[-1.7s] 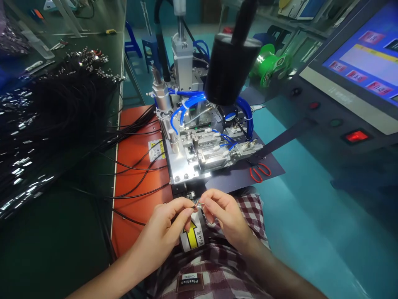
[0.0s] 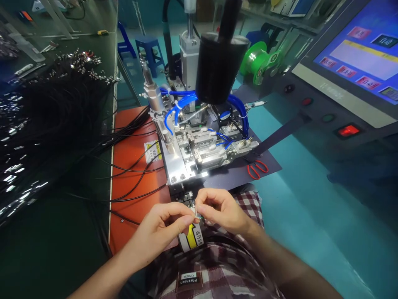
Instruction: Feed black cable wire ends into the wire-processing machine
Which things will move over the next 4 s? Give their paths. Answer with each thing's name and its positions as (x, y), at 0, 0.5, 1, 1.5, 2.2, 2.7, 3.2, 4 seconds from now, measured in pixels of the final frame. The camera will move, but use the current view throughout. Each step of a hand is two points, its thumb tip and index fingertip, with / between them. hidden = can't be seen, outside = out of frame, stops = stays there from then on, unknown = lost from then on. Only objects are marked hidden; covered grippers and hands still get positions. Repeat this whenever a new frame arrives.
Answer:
black cable with stripped wire ends: (131, 221) (129, 228) (124, 228) (125, 229) (126, 227) (126, 226) (126, 229) (129, 230)
left hand: (195, 216)/(196, 226) (200, 222)/(196, 231) (191, 202)/(189, 205) (192, 205)/(188, 212) (191, 204)/(188, 212) (188, 203)/(189, 210) (189, 206)/(187, 216) (196, 212)/(190, 218)
right hand: (196, 207)/(200, 214) (200, 215)/(201, 220) (194, 200)/(195, 203) (193, 202)/(195, 207) (192, 204)/(195, 206) (192, 209)/(193, 215) (194, 210)/(194, 216) (195, 206)/(197, 210)

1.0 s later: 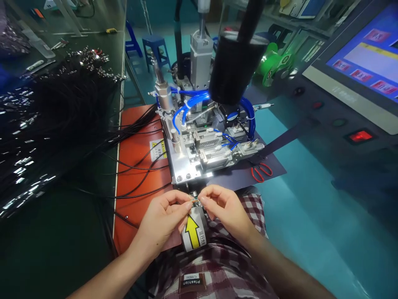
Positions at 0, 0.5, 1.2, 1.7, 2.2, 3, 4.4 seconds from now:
left hand: (197, 202)/(195, 204) (198, 205)/(193, 211) (197, 204)/(193, 211) (193, 202)/(194, 209) (194, 205)/(191, 215) (201, 212)/(195, 218) (199, 210)/(195, 216)
right hand: (199, 199)/(200, 202) (198, 202)/(200, 206) (197, 203)/(200, 206) (197, 209)/(197, 215) (198, 209)/(198, 215) (200, 205)/(201, 209) (201, 207)/(204, 213)

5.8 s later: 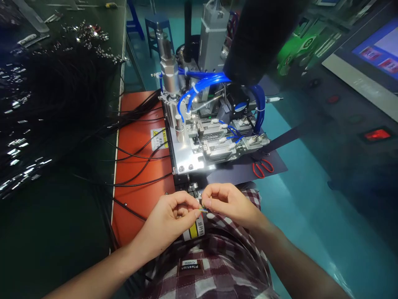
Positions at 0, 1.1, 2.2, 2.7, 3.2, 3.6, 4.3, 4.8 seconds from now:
black cable with stripped wire ends: (134, 213) (135, 213) (135, 212) (135, 206) (135, 204) stops
left hand: (203, 212)/(201, 213) (202, 204)/(199, 206) (200, 201)/(198, 202) (194, 195)/(195, 193) (181, 194)/(193, 185) stops
right hand: (203, 201)/(206, 208) (206, 201)/(206, 207) (199, 197)/(204, 206) (201, 190)/(205, 197) (198, 182)/(200, 187) (198, 182)/(200, 187) (201, 182)/(201, 186) (200, 179)/(200, 185)

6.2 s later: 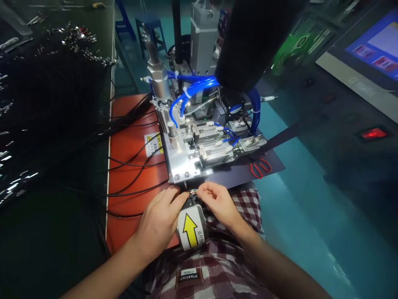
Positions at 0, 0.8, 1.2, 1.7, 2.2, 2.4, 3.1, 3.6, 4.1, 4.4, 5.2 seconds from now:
black cable with stripped wire ends: (131, 217) (130, 216) (130, 217) (131, 216) (133, 215) (132, 217) (129, 214) (136, 200) stops
black cable with stripped wire ends: hidden hidden hidden hidden hidden hidden hidden (104, 264) (142, 252) (159, 227) (129, 232)
left hand: (180, 202)/(189, 194) (177, 207)/(188, 194) (176, 209)/(189, 194) (180, 208)/(192, 193) (181, 205)/(192, 193) (179, 206)/(191, 194) (167, 225)/(168, 203) (137, 286)/(134, 291) (124, 253)/(138, 255) (153, 235)/(161, 232) (207, 210)/(201, 217)
right hand: (197, 190)/(200, 197) (195, 186)/(199, 194) (195, 185)/(199, 193) (196, 186)/(198, 194) (196, 186)/(199, 194) (195, 187)/(198, 194) (210, 182)/(204, 192) (223, 187)/(220, 196) (222, 192)/(220, 203) (213, 202)/(203, 211) (220, 194)/(209, 204)

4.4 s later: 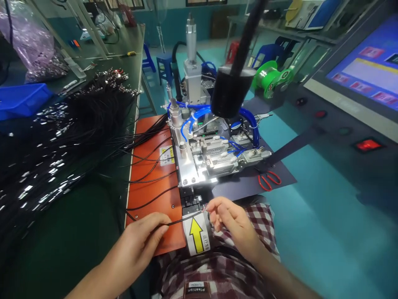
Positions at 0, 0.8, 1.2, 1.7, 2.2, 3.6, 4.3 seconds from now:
black cable with stripped wire ends: (170, 223) (148, 221) (145, 221) (145, 219) (145, 222) (153, 210) (145, 218)
left hand: (166, 228)/(172, 228) (211, 210)/(206, 217) (208, 208)/(199, 214) (204, 205)/(204, 211) (206, 207)/(203, 214) (210, 218)/(205, 228) (210, 221)/(206, 236)
right hand: (216, 203)/(208, 212) (222, 197)/(214, 206) (207, 206)/(209, 214) (203, 209)/(206, 217) (209, 201)/(207, 205) (207, 208)/(214, 218) (204, 214)/(214, 222)

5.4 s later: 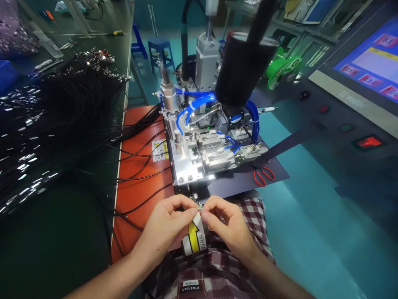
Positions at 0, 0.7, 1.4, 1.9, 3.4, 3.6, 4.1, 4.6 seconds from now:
right hand: (202, 212)/(204, 219) (202, 211)/(204, 214) (203, 210)/(205, 214) (203, 210)/(205, 214) (207, 211)/(208, 214) (207, 212)/(207, 216) (208, 214)/(207, 218) (210, 209)/(210, 214)

